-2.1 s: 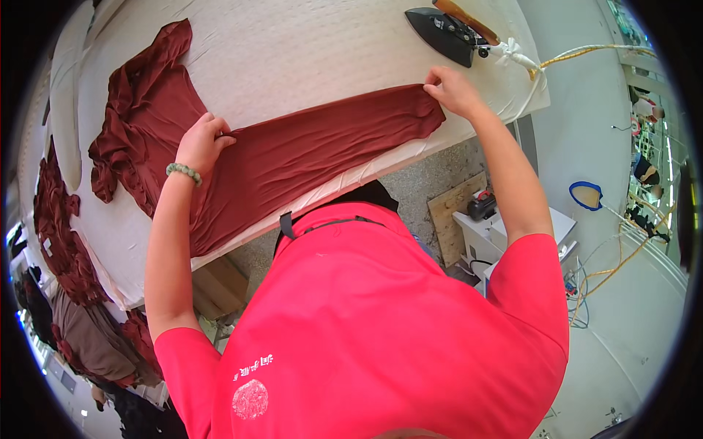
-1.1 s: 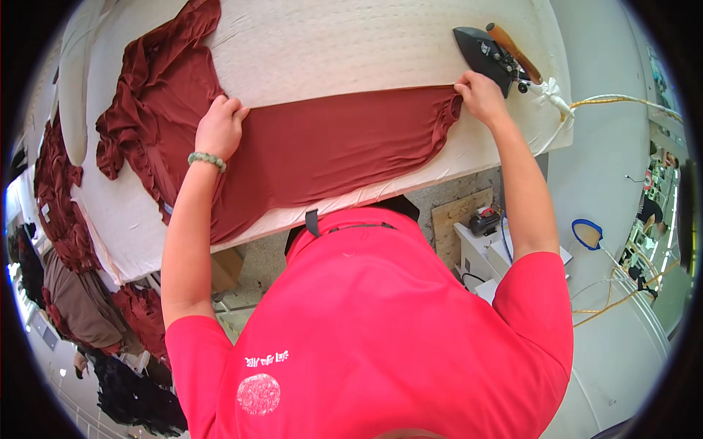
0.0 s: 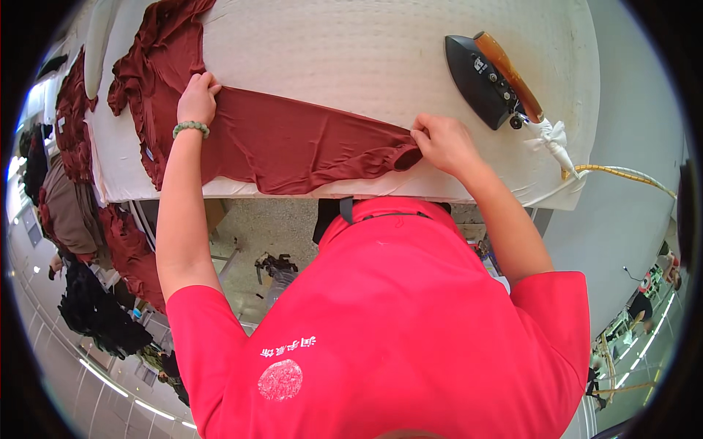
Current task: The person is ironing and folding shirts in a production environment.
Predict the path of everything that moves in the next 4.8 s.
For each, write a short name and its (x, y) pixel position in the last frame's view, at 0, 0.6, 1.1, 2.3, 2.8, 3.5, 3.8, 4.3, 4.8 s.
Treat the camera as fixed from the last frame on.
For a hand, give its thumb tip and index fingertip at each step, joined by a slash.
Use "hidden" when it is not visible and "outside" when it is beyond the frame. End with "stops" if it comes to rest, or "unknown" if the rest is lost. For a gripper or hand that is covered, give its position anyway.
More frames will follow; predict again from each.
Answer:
dark red long-sleeved shirt: (220, 126) (189, 123) (206, 130) (218, 134) (223, 133) (221, 137) (221, 137) (220, 132) (210, 120)
black steam iron with wooden handle: (488, 79) (488, 79) (488, 79) (488, 79) (488, 79) (424, 96) (421, 96) (412, 97) (384, 93)
left hand: (216, 83)/(211, 83) (248, 85)/(245, 79) (334, 109)/(333, 106) (369, 111)/(359, 104) (408, 123)/(368, 99) (418, 129)/(366, 87) (406, 130)/(367, 91) (212, 95)/(208, 90) (221, 74)/(214, 74)
right hand: (416, 131)/(420, 131) (412, 122)/(417, 120) (415, 131)/(418, 129) (421, 132)/(422, 136) (428, 133)/(433, 126) (440, 96)/(419, 65) (437, 98)/(427, 74) (437, 105)/(419, 74) (408, 105)/(396, 80)

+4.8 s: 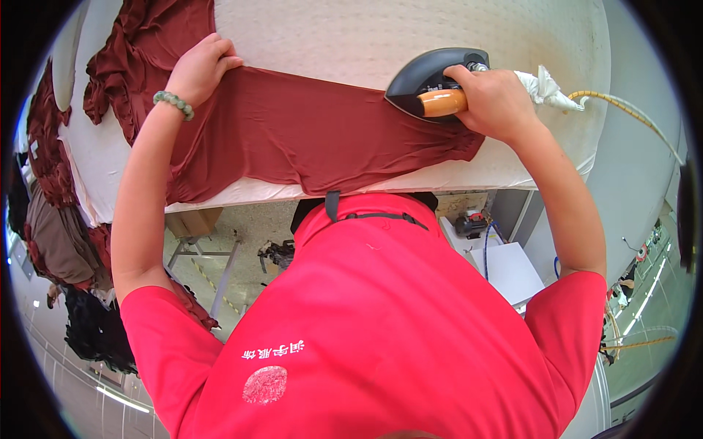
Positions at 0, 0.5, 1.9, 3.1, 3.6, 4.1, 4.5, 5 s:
dark red long-sleeved shirt: (228, 115) (230, 129) (184, 135) (208, 129) (54, 119) (251, 79) (274, 92) (303, 99)
black steam iron with wooden handle: (437, 87) (290, 67) (207, 135) (462, 35) (488, 64) stops
left hand: (237, 59)/(226, 60) (239, 54)/(234, 52) (150, 198)/(156, 195) (129, 199)/(131, 192) unknown
right hand: (460, 100)/(452, 75) (302, 70)/(310, 48) (241, 143)/(246, 127) (485, 32)/(513, 19) (594, 76)/(582, 64) (547, 134)/(548, 135) (540, 119)/(542, 115) (529, 88)/(543, 69)

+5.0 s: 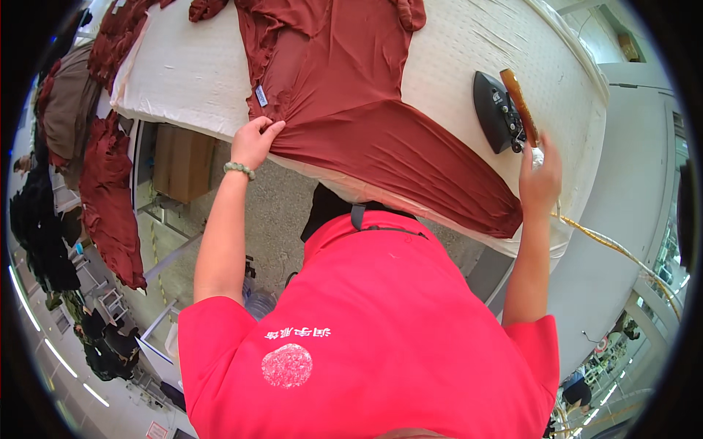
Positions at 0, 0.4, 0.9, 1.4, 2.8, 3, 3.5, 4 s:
dark red long-sleeved shirt: (357, 99) (351, 105) (340, 89) (342, 80) (344, 87) (347, 72) (411, 169) outside
black steam iron with wooden handle: (500, 111) (490, 105) (327, 134) (355, 140) (529, 158) (537, 154) (540, 146) (540, 146)
left hand: (280, 124)/(272, 130) (284, 130)/(274, 137) (278, 131)/(272, 139) (270, 136)/(269, 137) (273, 126)/(260, 128) (277, 62)/(272, 62) (412, 279)/(396, 259) outside
right hand: (528, 147)/(542, 136) (501, 112)/(516, 114) (337, 148)/(349, 133) (365, 162)/(384, 141) (535, 148)/(543, 153) (546, 145)/(550, 155) (422, 75)/(426, 51) (506, 14)/(508, 19)

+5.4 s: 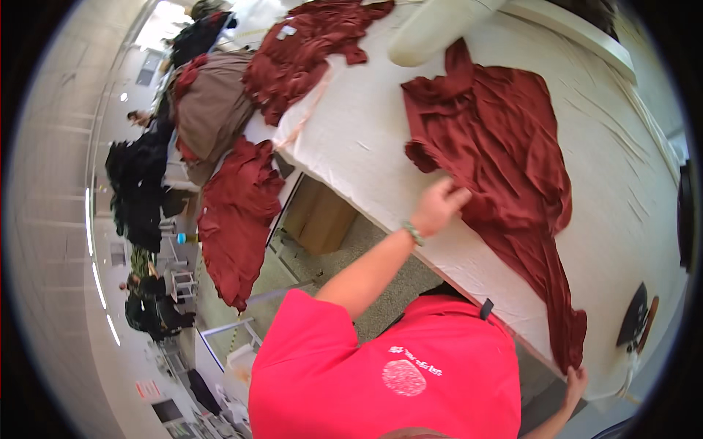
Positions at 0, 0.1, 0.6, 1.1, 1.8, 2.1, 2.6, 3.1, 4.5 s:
dark red long-sleeved shirt: (505, 176) (501, 180) (536, 126) (498, 173) (498, 186) (501, 188) (499, 192) (501, 205) (503, 227)
left hand: (465, 195)/(464, 190) (474, 204)/(470, 201) (413, 71)/(412, 62) (424, 175)/(422, 174) (413, 186)/(412, 183) (407, 180)/(408, 178) (400, 192)/(402, 189) (421, 196)/(423, 182) (520, 224)/(519, 218)
right hand: (571, 367)/(574, 363) (571, 360)/(571, 357) (649, 310)/(655, 294) (583, 320)/(588, 311) (586, 345)/(593, 334) (594, 340)/(589, 339) (600, 351)/(602, 340) (587, 351)/(593, 347) (586, 341)/(589, 341)

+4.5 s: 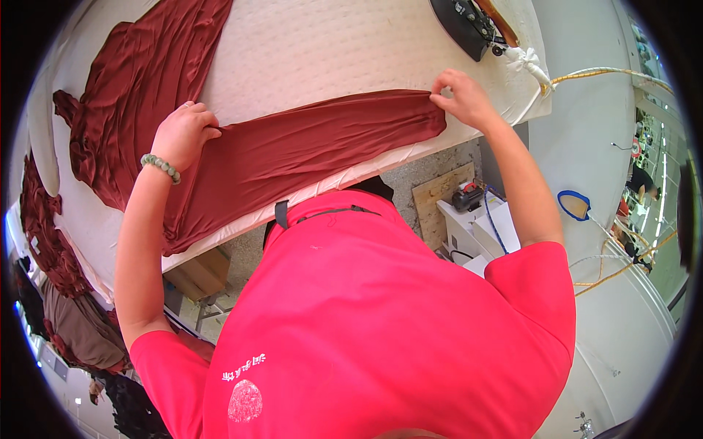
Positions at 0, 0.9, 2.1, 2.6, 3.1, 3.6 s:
dark red long-sleeved shirt: (209, 154) (216, 149) (221, 185) (221, 185) (221, 185) (209, 178)
black steam iron with wooden handle: (470, 22) (470, 22) (470, 22) (346, 38) (339, 82) (323, 88)
left hand: (215, 131)/(209, 129) (214, 115)/(205, 118) (420, 97)/(415, 74) (398, 111)/(396, 87) (352, 132)/(351, 120) (184, 151)/(178, 151)
right hand: (434, 96)/(437, 91) (431, 68)/(438, 65) (450, 24)/(454, 3) (346, 26)/(339, 10) (362, 65)/(327, 57) (342, 81)/(317, 64)

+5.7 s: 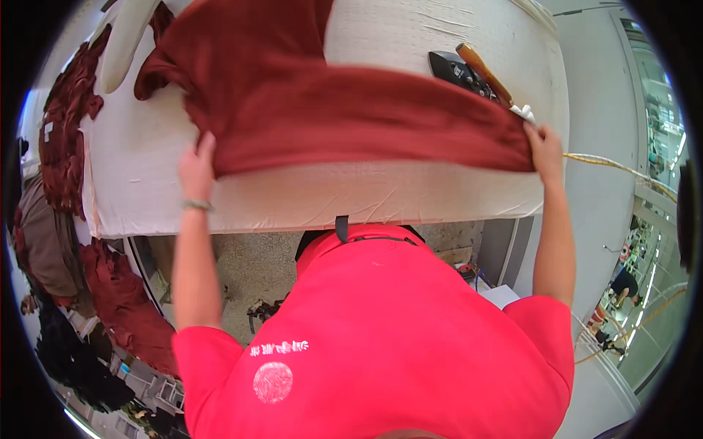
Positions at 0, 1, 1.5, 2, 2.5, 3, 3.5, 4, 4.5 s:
dark red long-sleeved shirt: (297, 88) (308, 126) (304, 141) (295, 135) (291, 132) (296, 141) (306, 135) (266, 202) (332, 132)
black steam iron with wooden handle: (466, 72) (466, 72) (438, 97) (334, 188) (318, 201) (410, 183) (489, 104) (503, 105) (503, 105)
left hand: (211, 135)/(198, 140) (242, 185)/(247, 183) (250, 201)/(260, 195) (254, 209)/(259, 203) (237, 210)/(240, 199) (193, 211)/(199, 191) (198, 195)/(197, 179) (117, 369)/(112, 340) (263, 77)/(257, 64)
right hand: (526, 125)/(533, 135) (493, 114)/(502, 100) (435, 93)/(450, 84) (337, 201)/(346, 176) (348, 213)/(349, 180) (421, 185)/(436, 173) (496, 94)/(505, 81) (476, 180)/(475, 170) (508, 174)/(510, 172)

